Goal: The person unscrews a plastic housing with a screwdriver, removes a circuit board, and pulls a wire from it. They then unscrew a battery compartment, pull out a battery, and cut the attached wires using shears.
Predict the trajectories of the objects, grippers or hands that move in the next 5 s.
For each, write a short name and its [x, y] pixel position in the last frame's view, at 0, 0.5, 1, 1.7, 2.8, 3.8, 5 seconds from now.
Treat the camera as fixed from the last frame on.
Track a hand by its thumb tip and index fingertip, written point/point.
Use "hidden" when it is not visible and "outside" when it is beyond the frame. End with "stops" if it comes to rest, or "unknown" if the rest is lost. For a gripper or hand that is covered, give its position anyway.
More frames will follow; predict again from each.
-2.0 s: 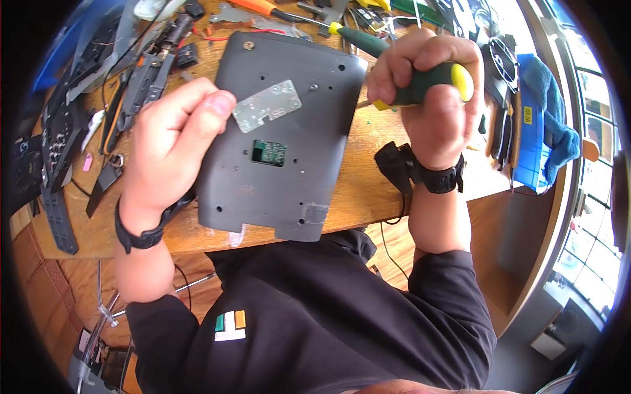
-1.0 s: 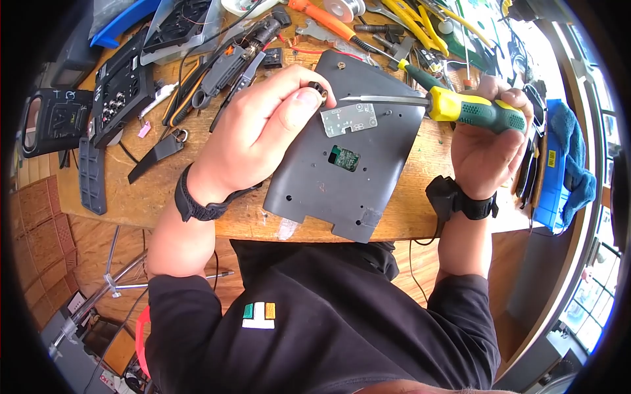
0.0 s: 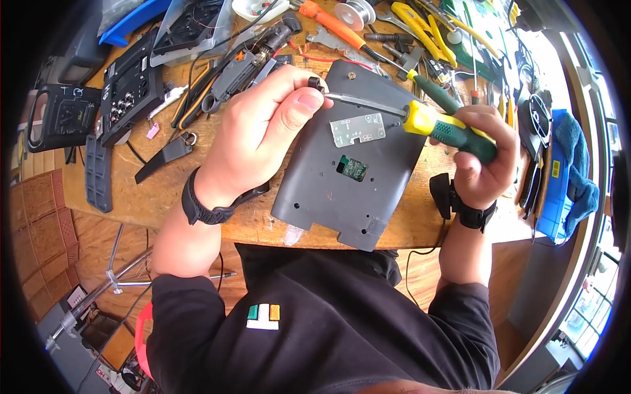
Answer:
green and yellow screwdriver: [434, 124] [423, 119] [465, 102] [462, 101] [511, 105] [393, 29] [406, 26]
small black plastic component: [317, 85] [311, 80] [319, 89] [290, 95] stops
left hand: [317, 96]/[317, 93] [315, 93]/[313, 94] [326, 103]/[314, 102] [294, 106]/[270, 108] [311, 279]/[309, 275] [318, 280]/[312, 276] [317, 280]/[312, 275]
right hand: [449, 158]/[476, 112] [449, 140]/[458, 110] [505, 122]/[497, 96] [496, 121]/[497, 93] [545, 119]/[555, 91] [400, 28]/outside [427, 15]/outside

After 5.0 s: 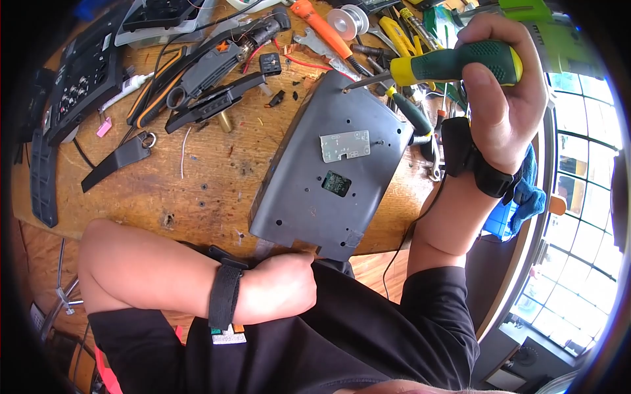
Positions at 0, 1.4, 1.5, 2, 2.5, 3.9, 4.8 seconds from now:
right hand: [473, 73]/[471, 32] [483, 98]/[474, 45] [483, 97]/[473, 44] [455, 53]/[462, 38] [459, 47]/[475, 33] [446, 65]/[474, 37] [480, 90]/[474, 39]

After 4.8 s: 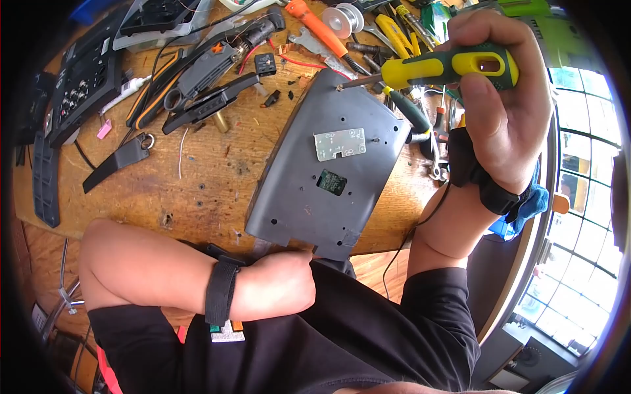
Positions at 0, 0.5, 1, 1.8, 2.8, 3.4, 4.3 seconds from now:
right hand: [473, 81]/[466, 29] [467, 91]/[463, 33] [449, 65]/[457, 44] [458, 67]/[466, 41] [461, 58]/[462, 30] [437, 55]/[462, 32] [445, 62]/[462, 34]

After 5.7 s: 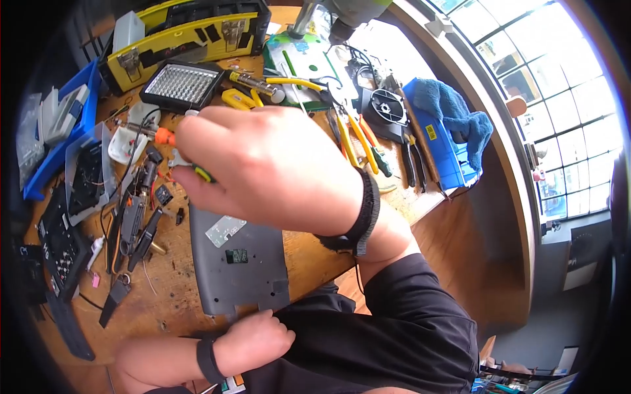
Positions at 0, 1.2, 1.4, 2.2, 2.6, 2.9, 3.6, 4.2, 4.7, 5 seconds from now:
green and yellow screwdriver: [202, 172] [197, 176] [209, 165] [241, 173] [243, 171] [244, 169] [247, 164] [251, 172] [244, 177] [255, 179]
right hand: [190, 175]/[214, 157] [195, 161]/[197, 144] [205, 145]/[203, 127] [232, 167]/[243, 136] [235, 167]/[246, 136] [231, 162]/[248, 129] [234, 153]/[251, 124] [255, 164]/[249, 126] [242, 163]/[251, 142] [263, 165]/[259, 140]

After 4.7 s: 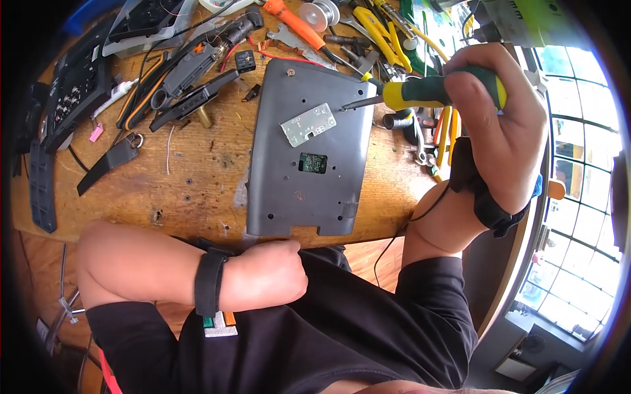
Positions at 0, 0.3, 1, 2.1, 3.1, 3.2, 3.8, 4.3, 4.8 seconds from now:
green and yellow screwdriver: [426, 92] [429, 101] [443, 95] [431, 98] [426, 95] [419, 92] [417, 93] [455, 105] [445, 110]
right hand: [449, 80]/[453, 68] [456, 97]/[459, 73] [464, 90]/[473, 70] [453, 108]/[468, 61] [458, 107]/[462, 53] [451, 104]/[453, 51] [421, 101]/[436, 52] [449, 104]/[471, 75] [451, 97]/[475, 71]

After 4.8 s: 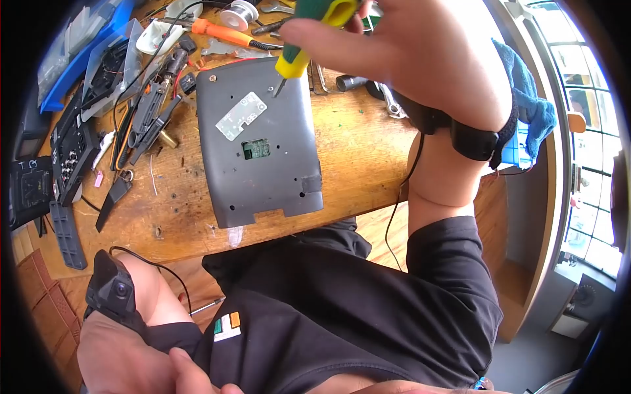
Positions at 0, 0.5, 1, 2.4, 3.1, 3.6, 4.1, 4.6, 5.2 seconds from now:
green and yellow screwdriver: [303, 41] [312, 35] [305, 26] [303, 27] [298, 28] [299, 30] [302, 28] [295, 28] [301, 28]
left hand: outside/[226, 387] outside outside outside outside outside outside stops
right hand: [297, 26]/outside [302, 6]/outside outside outside outside [282, 1]/outside outside [274, 1]/outside [278, 0]/outside

